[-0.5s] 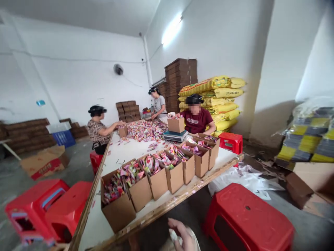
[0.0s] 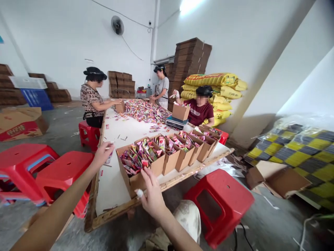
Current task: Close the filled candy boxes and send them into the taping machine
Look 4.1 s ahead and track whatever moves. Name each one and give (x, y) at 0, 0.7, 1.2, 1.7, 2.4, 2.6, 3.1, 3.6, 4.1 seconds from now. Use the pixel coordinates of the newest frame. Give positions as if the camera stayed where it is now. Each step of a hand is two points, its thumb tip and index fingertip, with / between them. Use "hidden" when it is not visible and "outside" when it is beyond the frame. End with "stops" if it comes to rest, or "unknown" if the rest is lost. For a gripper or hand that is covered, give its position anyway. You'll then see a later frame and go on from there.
cardboard candy box: (133, 172) (133, 172) (130, 175) (135, 175) (133, 167) (132, 167) (137, 172) (133, 172) (124, 170)
pink candy packet: (109, 158) (109, 158) (109, 158) (109, 158) (112, 152) (119, 142) (138, 160) (139, 164) hidden
left hand: (114, 146)/(113, 145) (136, 152)/(130, 158) (132, 155)/(131, 151) (134, 153)/(134, 150) (115, 152)/(112, 150) (118, 147)/(116, 147) (135, 158)/(139, 163) (140, 163)/(133, 164) (130, 161)/(130, 159)
right hand: (141, 191)/(142, 171) (134, 172)/(132, 172) (137, 177)/(139, 170) (152, 187)/(152, 179) (125, 176)/(129, 160) (125, 176)/(128, 160) (137, 181)/(135, 176) (143, 178)/(148, 168) (126, 172)/(137, 155)

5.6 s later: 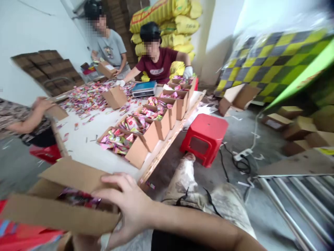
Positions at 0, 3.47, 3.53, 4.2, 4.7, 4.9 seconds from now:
cardboard candy box: (123, 146) outside outside outside outside outside
left hand: (150, 188)/(139, 172) (305, 184)/(293, 179) (322, 194)/(311, 183) outside outside outside
right hand: (104, 245)/(95, 194) outside outside outside outside outside

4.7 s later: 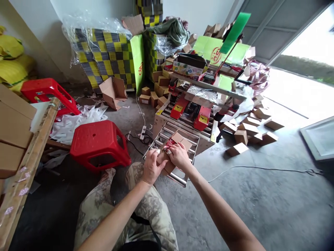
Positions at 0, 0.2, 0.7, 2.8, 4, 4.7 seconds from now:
left hand: (166, 159)/(162, 150) (168, 162)/(168, 157) (160, 164)/(162, 156) (157, 162)/(153, 152) (173, 157)/(164, 145) (176, 173)/(174, 160)
right hand: (169, 151)/(167, 153) (177, 149)/(179, 144) (173, 157)/(171, 141) (194, 145)/(196, 137) (175, 149)/(170, 147) (180, 151)/(177, 146)

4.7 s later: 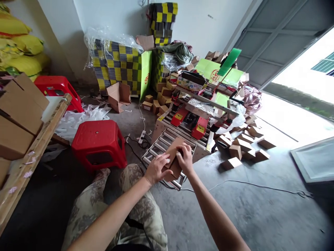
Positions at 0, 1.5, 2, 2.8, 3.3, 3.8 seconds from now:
cardboard candy box: (11, 139) outside outside (173, 159) (171, 154) (170, 158)
right hand: (177, 153)/(175, 148) outside outside (188, 165)/(188, 157) (184, 153)/(183, 149) (166, 155)/(166, 153)

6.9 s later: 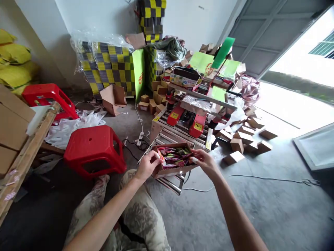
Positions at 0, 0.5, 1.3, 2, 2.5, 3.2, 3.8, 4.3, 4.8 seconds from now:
cardboard candy box: (175, 158) (171, 160) (170, 159) (171, 155) (181, 127) hidden hidden hidden hidden
cardboard candy box: hidden hidden hidden hidden hidden outside outside (171, 158) (173, 155)
left hand: (163, 159)/(160, 160) (168, 159)/(166, 164) (165, 165)/(155, 150) (166, 166)/(169, 160) (144, 176)/(147, 174) outside outside (150, 164)/(149, 156) (163, 156)/(163, 153)
right hand: (189, 158)/(188, 152) (179, 167)/(176, 160) (172, 166)/(164, 153) (170, 165)/(175, 153) (180, 127)/(178, 123) outside (13, 162)/(23, 161) (193, 164)/(192, 164) (186, 158)/(185, 154)

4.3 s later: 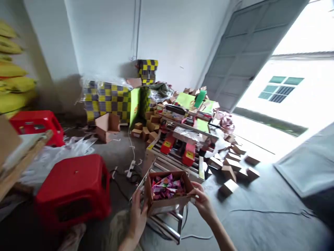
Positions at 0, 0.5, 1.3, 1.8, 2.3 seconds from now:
cardboard candy box: (168, 190) (168, 189) (168, 189) (170, 177) hidden
left hand: (146, 199)/(145, 190) (159, 189)/(159, 185) (165, 198)/(167, 194) (150, 198)/(155, 193) unknown
right hand: (190, 197)/(189, 197) (182, 191)/(181, 185) (179, 179)/(178, 173) (171, 185)/(169, 170) (117, 189)/(114, 185)

